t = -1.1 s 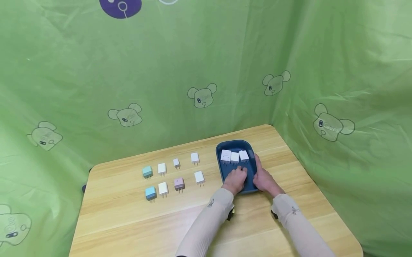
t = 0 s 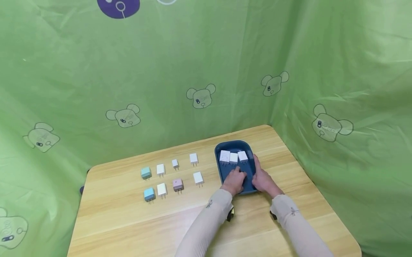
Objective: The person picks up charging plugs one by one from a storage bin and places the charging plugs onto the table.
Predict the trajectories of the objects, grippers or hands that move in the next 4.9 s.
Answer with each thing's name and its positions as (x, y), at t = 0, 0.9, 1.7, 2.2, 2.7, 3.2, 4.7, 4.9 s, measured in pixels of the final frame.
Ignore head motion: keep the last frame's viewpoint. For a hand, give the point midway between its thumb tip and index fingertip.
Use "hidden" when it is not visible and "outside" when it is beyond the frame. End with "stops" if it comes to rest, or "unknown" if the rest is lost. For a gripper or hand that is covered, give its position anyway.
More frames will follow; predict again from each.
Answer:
black charging plug: hidden (235, 172) (216, 174) (196, 189) (169, 203) (153, 213) stops
left hand: (254, 180) (247, 173) (233, 179) (212, 195) (185, 206) (173, 213) (166, 208) (166, 208)

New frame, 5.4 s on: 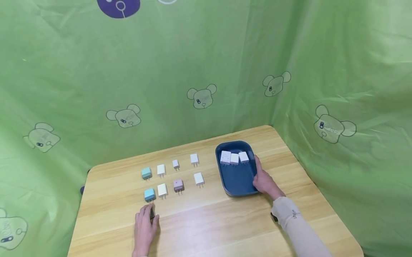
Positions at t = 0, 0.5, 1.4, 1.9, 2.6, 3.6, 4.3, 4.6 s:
left hand: (166, 208) (166, 208) (166, 192) (200, 166) (238, 159) (246, 164) stops

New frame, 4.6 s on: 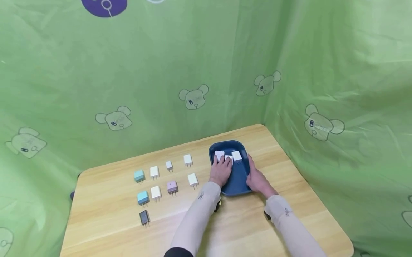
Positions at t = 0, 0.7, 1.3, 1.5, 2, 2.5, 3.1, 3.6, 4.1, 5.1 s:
white charging plug: (229, 158) (231, 164) (233, 164) (233, 163) (230, 163) (231, 166) (215, 167) (194, 174) (178, 184) (157, 201)
left hand: (239, 165) (243, 170) (243, 169) (243, 169) (241, 168) (243, 170) (230, 171) (210, 179) (197, 188) (177, 203)

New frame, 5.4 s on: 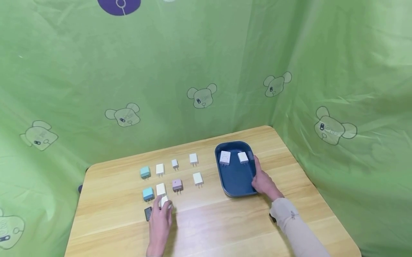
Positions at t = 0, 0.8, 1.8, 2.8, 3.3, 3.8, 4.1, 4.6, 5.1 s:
left hand: (183, 203) (183, 208) (182, 210) (189, 196) (207, 177) (224, 160) (232, 157) (238, 156) (237, 160)

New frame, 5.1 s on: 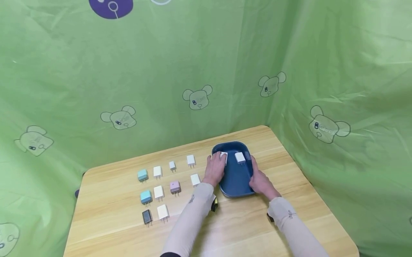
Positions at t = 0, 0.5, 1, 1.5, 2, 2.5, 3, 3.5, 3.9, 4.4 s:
large white charging plug: (223, 156) (223, 156) (223, 156) (224, 157) (225, 158) (225, 164) (226, 165) (226, 162) stops
left hand: (234, 161) (237, 159) (237, 164) (236, 165) (237, 168) (238, 170) (239, 171) (238, 168) stops

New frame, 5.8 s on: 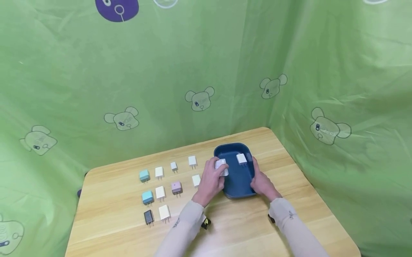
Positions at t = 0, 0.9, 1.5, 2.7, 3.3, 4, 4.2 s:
large white charging plug: (221, 167) (203, 176) (191, 182) (184, 197) (184, 201) stops
left hand: (234, 170) (218, 179) (207, 185) (199, 201) (199, 205) stops

